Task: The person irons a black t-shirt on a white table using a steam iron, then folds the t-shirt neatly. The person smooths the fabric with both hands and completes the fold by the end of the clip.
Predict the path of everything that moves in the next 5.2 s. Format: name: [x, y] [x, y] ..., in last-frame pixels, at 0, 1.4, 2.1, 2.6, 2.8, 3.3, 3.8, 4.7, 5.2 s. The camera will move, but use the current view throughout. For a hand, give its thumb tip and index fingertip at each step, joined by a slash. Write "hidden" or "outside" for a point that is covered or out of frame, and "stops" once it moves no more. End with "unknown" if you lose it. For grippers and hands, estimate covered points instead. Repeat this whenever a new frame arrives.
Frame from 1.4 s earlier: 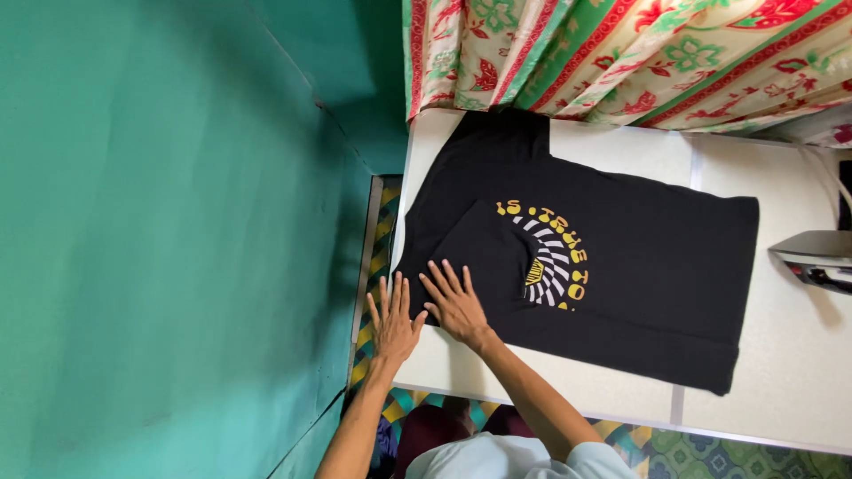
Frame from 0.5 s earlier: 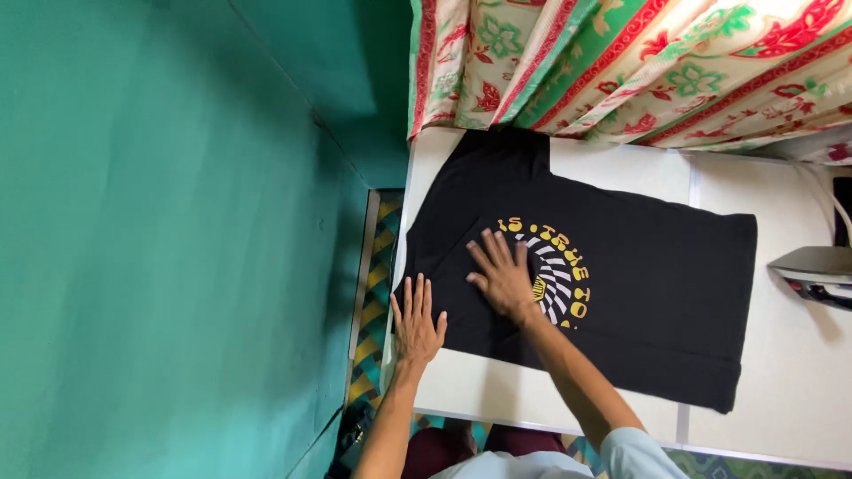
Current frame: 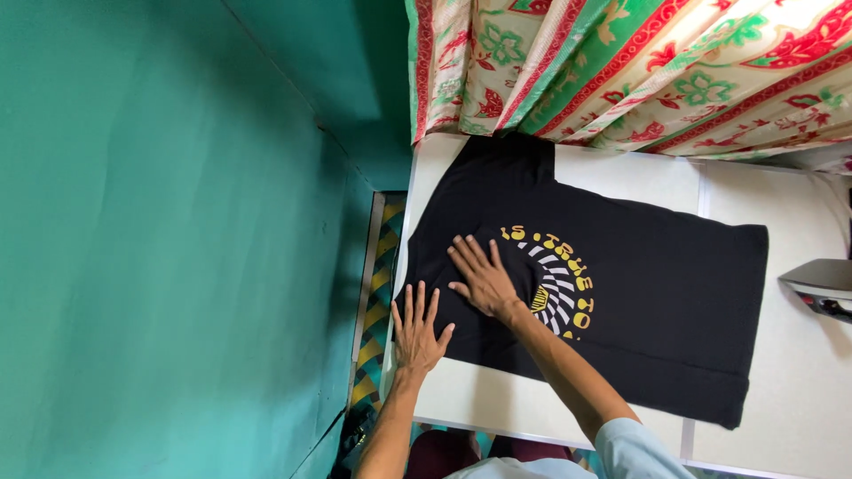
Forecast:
left hand: [455, 322]/[437, 288] [449, 319]/[435, 286] [501, 337]/[502, 306] [479, 320]/[476, 292] [501, 310]/[496, 281] [518, 326]/[495, 280] [516, 319]/[495, 278] [493, 279]/[491, 247] [473, 274]/[470, 244]
right hand: [445, 285]/[447, 247] [451, 342]/[452, 310] [518, 352]/[537, 324] [553, 303]/[565, 292] [522, 271]/[539, 267] [524, 271]/[532, 268] [524, 270]/[532, 264] [523, 269]/[540, 277] [492, 295]/[507, 258]

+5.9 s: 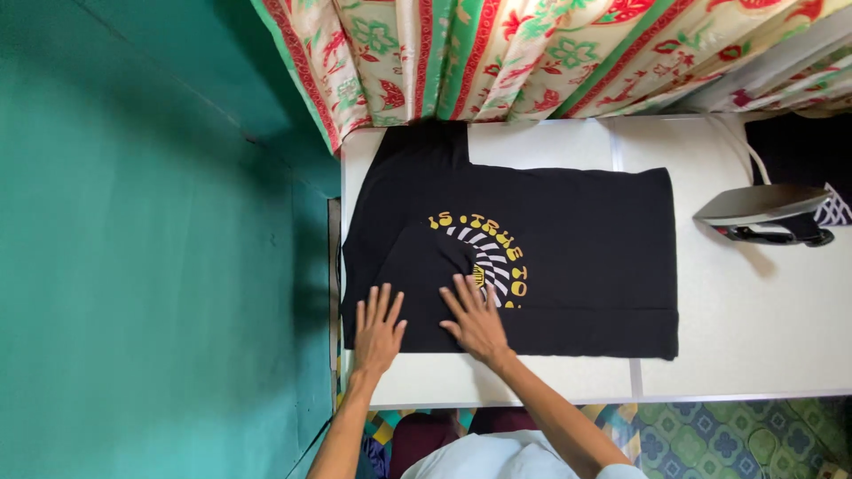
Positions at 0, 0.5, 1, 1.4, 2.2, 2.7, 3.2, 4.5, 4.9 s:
left hand: [405, 320]/[402, 292] [418, 319]/[411, 288] [388, 328]/[366, 299] [400, 328]/[379, 303] [501, 350]/[497, 323] [534, 334]/[520, 303] [559, 339]/[552, 305] [477, 340]/[460, 311] [403, 339]/[379, 315]
right hand: [438, 323]/[440, 288] [513, 307]/[537, 278] [628, 340]/[661, 323] [644, 351]/[669, 331] [612, 347]/[628, 320] [631, 343]/[653, 318] [605, 331]/[621, 300] [560, 337]/[579, 303] [620, 323]/[647, 302]

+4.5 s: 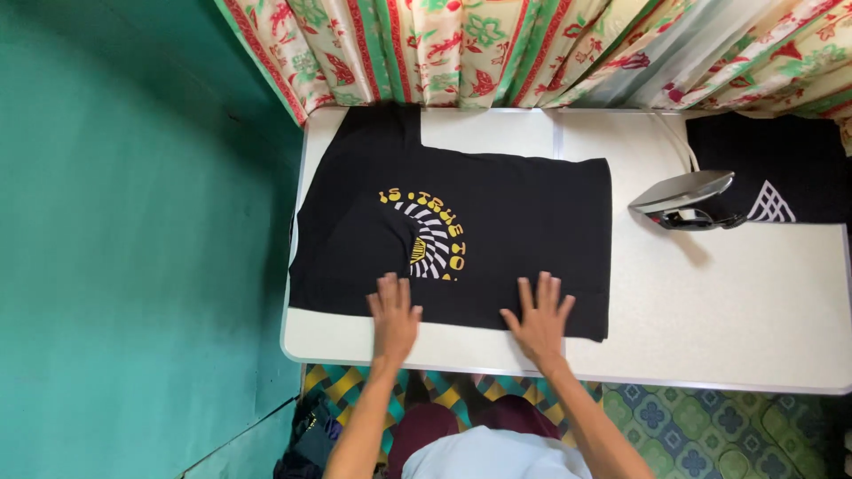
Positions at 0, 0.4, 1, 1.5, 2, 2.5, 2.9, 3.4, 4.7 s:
left hand: [421, 308]/[406, 279] [352, 303]/[330, 279] [344, 305]/[317, 283] [348, 283]/[333, 258] [345, 278]/[327, 253] [338, 278]/[323, 252] [345, 280]/[326, 253] [344, 278]/[328, 250] [424, 306]/[417, 275]
right hand: [503, 310]/[522, 278] [562, 300]/[590, 281] [339, 293]/[329, 265] [347, 271]/[347, 237] [352, 256]/[351, 221] [364, 254]/[362, 222] [398, 266]/[406, 233] [558, 302]/[593, 290] [580, 330]/[599, 305]

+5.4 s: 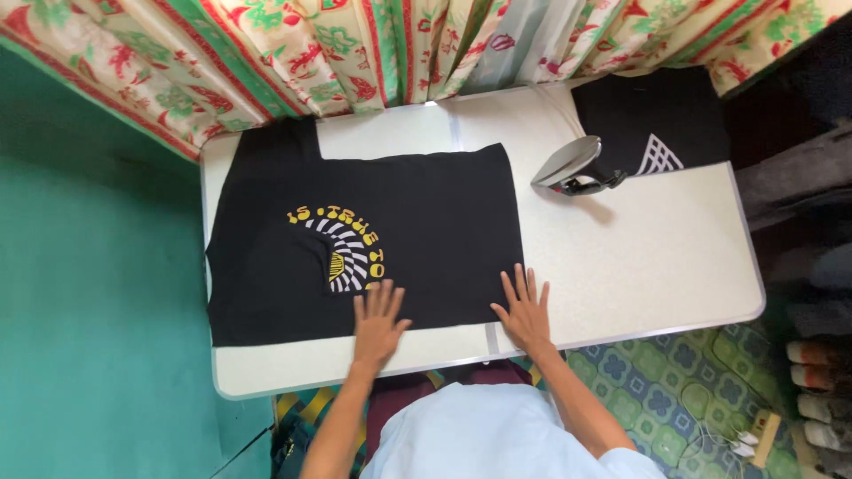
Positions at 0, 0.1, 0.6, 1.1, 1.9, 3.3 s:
left hand: [412, 320]/[403, 287] [371, 319]/[355, 290] [455, 311]/[452, 281] [278, 330]/[247, 313] [261, 314]/[235, 295] [255, 308]/[227, 289]
right hand: [489, 305]/[501, 273] [492, 303]/[505, 272] [450, 300]/[460, 270] [464, 297]/[474, 265] [258, 295]/[241, 272] [447, 257]/[467, 234]

